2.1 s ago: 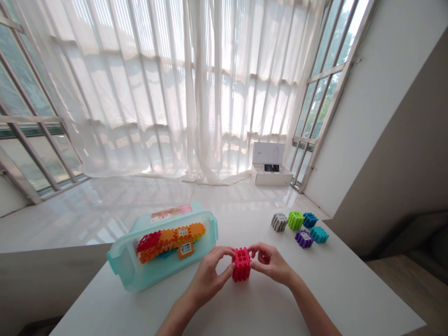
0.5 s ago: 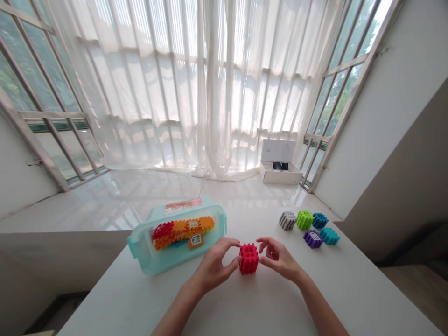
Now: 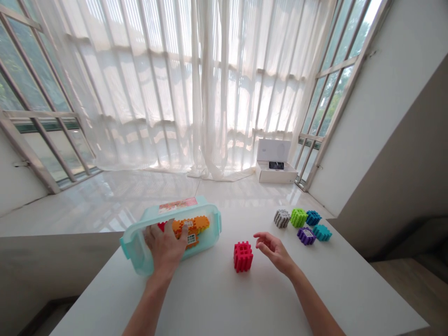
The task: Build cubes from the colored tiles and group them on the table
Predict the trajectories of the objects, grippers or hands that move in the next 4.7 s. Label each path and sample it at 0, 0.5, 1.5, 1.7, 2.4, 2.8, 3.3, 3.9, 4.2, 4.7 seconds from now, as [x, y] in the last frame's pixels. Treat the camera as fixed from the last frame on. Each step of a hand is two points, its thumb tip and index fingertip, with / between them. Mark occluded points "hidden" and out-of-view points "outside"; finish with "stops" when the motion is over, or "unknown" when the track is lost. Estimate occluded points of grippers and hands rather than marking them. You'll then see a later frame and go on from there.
red window tile: hidden hidden hidden hidden [183, 220] [219, 233] [243, 248] [245, 251] [247, 250] [246, 245]
left hand: [182, 226]/[173, 221] [181, 229]/[168, 223] [179, 230]/[171, 224] [180, 231]/[172, 227] [182, 227]/[187, 220] [212, 240]/[216, 239] [233, 257]/[238, 258] [243, 267]/[247, 255] [240, 257]/[245, 251] [238, 252]/[240, 244]
right hand: [258, 243]/[253, 239] [257, 244]/[253, 241] [255, 245]/[252, 244] [255, 246]/[252, 244] [255, 245]/[252, 244] [261, 238]/[259, 239] [248, 262]/[247, 246] [250, 261]/[250, 243] [255, 257]/[250, 240] [254, 253]/[251, 241]

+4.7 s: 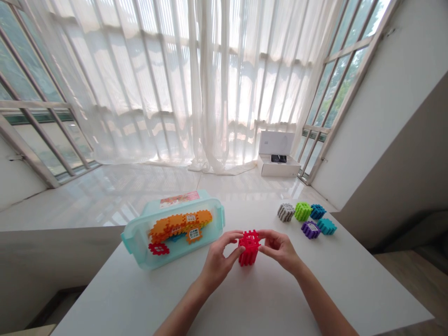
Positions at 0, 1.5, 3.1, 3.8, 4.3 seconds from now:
red tile cube: [248, 253] [247, 251] [254, 240] [266, 220] [268, 216]
red window tile: [250, 239] [247, 243] [255, 233] [267, 214] [268, 210]
left hand: [242, 246]/[244, 238] [240, 252]/[243, 240] [245, 250]/[249, 228] [259, 230]/[259, 210] [258, 228]/[258, 210]
right hand: [258, 248]/[255, 235] [255, 252]/[252, 241] [270, 269]/[275, 274] stops

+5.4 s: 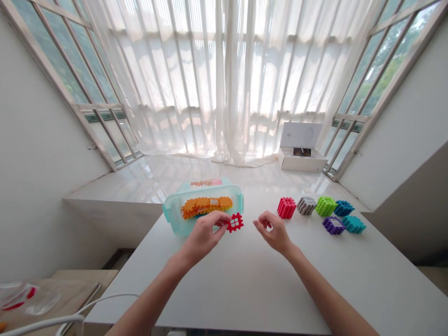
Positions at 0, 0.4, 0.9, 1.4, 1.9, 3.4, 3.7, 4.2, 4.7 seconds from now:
red tile with white window: [235, 222] [267, 220] [261, 217] [261, 218] [261, 218] [297, 196] [296, 197] [299, 196] [294, 198]
left hand: [226, 226]/[230, 223] [263, 221]/[260, 214] [260, 219]/[259, 222] [257, 216]/[256, 223] [258, 217]/[258, 224] [266, 225]/[266, 230] [267, 226]/[267, 231] stops
right hand: [256, 223]/[262, 228] [273, 212]/[272, 209] [266, 218]/[268, 215] [261, 228]/[263, 212] [261, 230]/[263, 214] [295, 201]/[297, 195] [293, 202]/[296, 196] [295, 201]/[298, 196] [292, 203]/[295, 197]

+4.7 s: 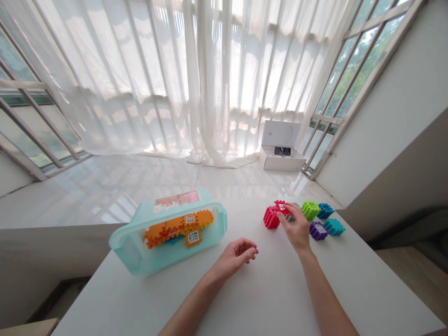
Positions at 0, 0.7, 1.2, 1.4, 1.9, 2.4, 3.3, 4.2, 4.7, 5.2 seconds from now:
left hand: [259, 249]/[257, 250] [259, 250]/[258, 251] [259, 250]/[257, 251] [259, 250]/[257, 250] [249, 248]/[245, 252] [263, 233]/[256, 209] [274, 225]/[269, 200] [204, 230]/[205, 225] [200, 232]/[206, 228] [243, 266]/[245, 264]
right hand: [280, 213]/[283, 206] [274, 216]/[276, 209] [276, 215]/[281, 206] [279, 217]/[279, 210] [252, 236]/[250, 239] [259, 251]/[260, 257] [258, 253]/[260, 258] [253, 246]/[254, 249] [251, 236]/[249, 238] [248, 245]/[247, 250]

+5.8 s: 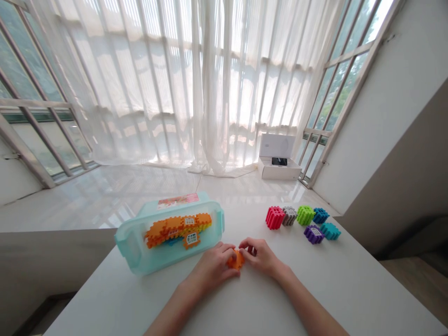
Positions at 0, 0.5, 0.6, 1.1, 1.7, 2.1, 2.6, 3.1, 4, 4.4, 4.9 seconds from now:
orange tile with white window: [192, 239] [192, 239] [192, 239] [192, 239] [192, 239] [192, 239] [195, 238] [227, 255] [236, 266] [237, 263] [238, 261]
left hand: [237, 275]/[238, 263] [238, 277]/[237, 249] [239, 277]/[237, 246] [238, 274]/[238, 246] [216, 240]/[210, 250] [200, 234]/[193, 231] [197, 237]/[198, 235] [225, 260]/[226, 256] [237, 279]/[237, 268] [236, 276]/[236, 262] [233, 271]/[234, 262]
right hand: [242, 252]/[239, 253] [242, 253]/[239, 252] [242, 253]/[239, 252] [242, 253]/[240, 251] [240, 264]/[236, 260] [241, 265]/[237, 260] [240, 265]/[236, 260] [239, 266]/[234, 245] [242, 277]/[238, 263] [243, 275]/[237, 260] [243, 273]/[238, 258]

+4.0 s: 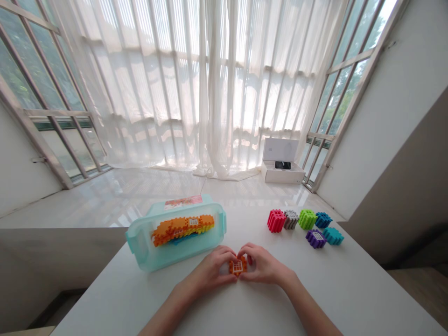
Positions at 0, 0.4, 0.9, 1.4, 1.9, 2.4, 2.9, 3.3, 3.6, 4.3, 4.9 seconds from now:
left hand: [238, 279]/[238, 269] [237, 276]/[238, 263] [234, 271]/[236, 263] [234, 268]/[233, 263] [232, 267]/[234, 266] [230, 268]/[233, 267] [227, 266]/[230, 265] [227, 266]/[232, 264] [227, 267]/[232, 264] [232, 272]/[235, 264] [225, 251]/[223, 253]
right hand: [243, 278]/[239, 264] [244, 276]/[239, 261] [244, 274]/[240, 260] [244, 273]/[240, 259] [244, 274]/[238, 260] [244, 275]/[239, 259] [244, 268]/[242, 258] [246, 268]/[244, 259] [247, 270]/[245, 260] [246, 273]/[242, 256] [242, 275]/[241, 255]

